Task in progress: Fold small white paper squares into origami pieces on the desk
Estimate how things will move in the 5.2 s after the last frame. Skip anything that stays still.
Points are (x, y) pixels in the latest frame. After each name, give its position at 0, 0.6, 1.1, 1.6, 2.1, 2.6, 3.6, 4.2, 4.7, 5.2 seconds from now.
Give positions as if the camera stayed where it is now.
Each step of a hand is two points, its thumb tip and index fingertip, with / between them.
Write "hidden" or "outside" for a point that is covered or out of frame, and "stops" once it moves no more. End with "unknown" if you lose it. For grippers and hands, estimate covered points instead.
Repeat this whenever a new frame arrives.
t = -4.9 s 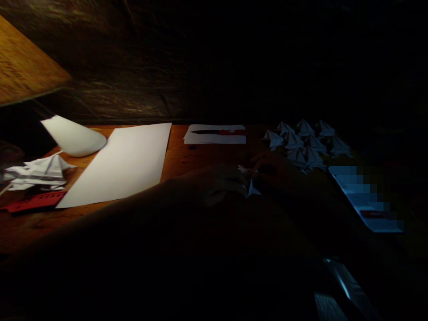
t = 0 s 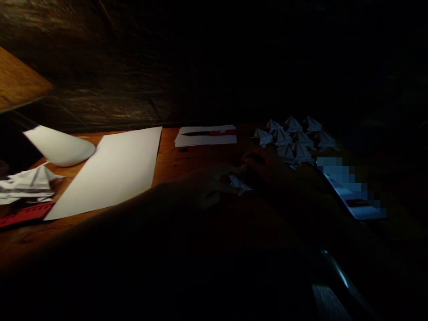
left hand: (216, 191)/(243, 195) (218, 192)/(242, 195) (219, 193)/(244, 193) (220, 193)/(249, 184) (220, 193)/(245, 194) (221, 195)/(244, 196) (218, 195)/(242, 193) stops
right hand: (245, 160)/(242, 162) (244, 166)/(245, 164) (242, 166)/(243, 163) (243, 169)/(243, 163) (244, 172)/(241, 163) (244, 172)/(241, 163) (244, 170)/(240, 160) (248, 168)/(242, 161) stops

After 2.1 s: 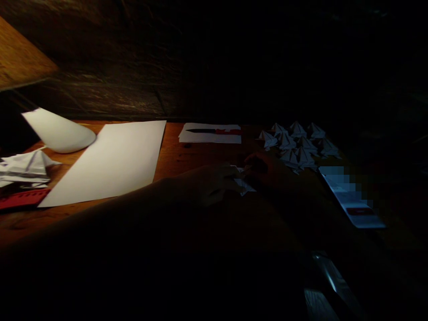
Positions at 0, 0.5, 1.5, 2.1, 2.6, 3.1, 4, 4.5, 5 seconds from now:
small white paper origami piece: (242, 181) (242, 182) (242, 182) (242, 181) (241, 181) (241, 182) (237, 176) (233, 171) (237, 159)
left hand: (222, 191)/(247, 194) (224, 193)/(247, 196) (220, 194)/(244, 193) (221, 192)/(244, 193) (222, 192)/(245, 193) (222, 193)/(245, 193) (223, 188)/(236, 188) (229, 179)/(232, 159) (231, 171)/(229, 150)

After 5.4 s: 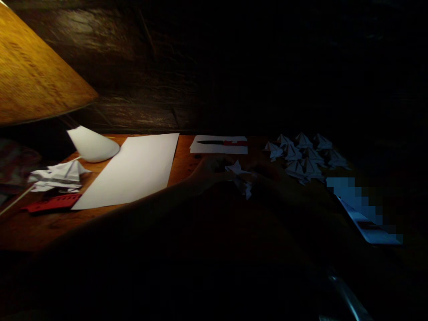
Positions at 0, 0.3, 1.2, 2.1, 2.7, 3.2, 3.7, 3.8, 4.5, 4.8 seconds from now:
small white paper origami piece: (241, 177) (238, 180) (242, 168) (245, 166) (241, 169) stops
left hand: (237, 177)/(234, 167) (238, 168)/(228, 171) (243, 180)/(239, 175) (242, 171)/(239, 165) (241, 176)/(242, 166) (242, 176)/(243, 168) (241, 179)/(246, 170) stops
right hand: (246, 177)/(243, 174) (242, 182)/(246, 183) (245, 174)/(252, 175) (248, 174)/(244, 166) (249, 173)/(248, 173) (249, 173)/(249, 180) stops

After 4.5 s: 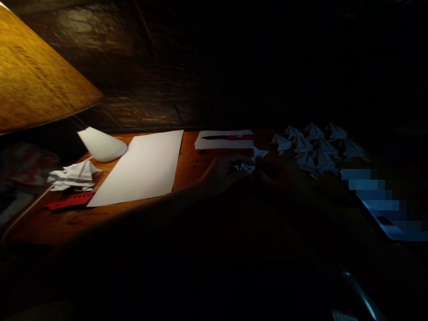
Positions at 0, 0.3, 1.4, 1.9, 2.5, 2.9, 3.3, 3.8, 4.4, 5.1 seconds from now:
right hand: (257, 173)/(256, 172) (258, 173)/(257, 174) (258, 177)/(258, 174) (257, 177)/(257, 177) (259, 177)/(258, 176) (259, 176)/(256, 175) (259, 173)/(257, 173) (258, 175)/(257, 176) (259, 174)/(256, 174) (259, 166)/(268, 156)

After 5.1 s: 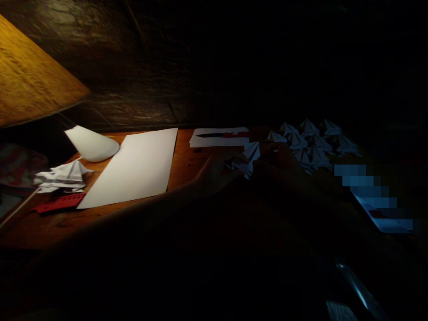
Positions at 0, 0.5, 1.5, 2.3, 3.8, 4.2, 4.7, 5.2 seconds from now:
small white paper origami piece: (248, 160) (250, 159) (241, 163) (246, 168) (245, 176) stops
left hand: (243, 172)/(247, 163) (245, 174)/(247, 166) (242, 170)/(237, 144) (243, 174)/(242, 156) (246, 176)/(243, 162) (248, 173)/(246, 166) stops
right hand: (254, 163)/(263, 153) (250, 168)/(263, 150) (256, 166)/(244, 153) (252, 167)/(246, 161) (254, 171)/(251, 161) stops

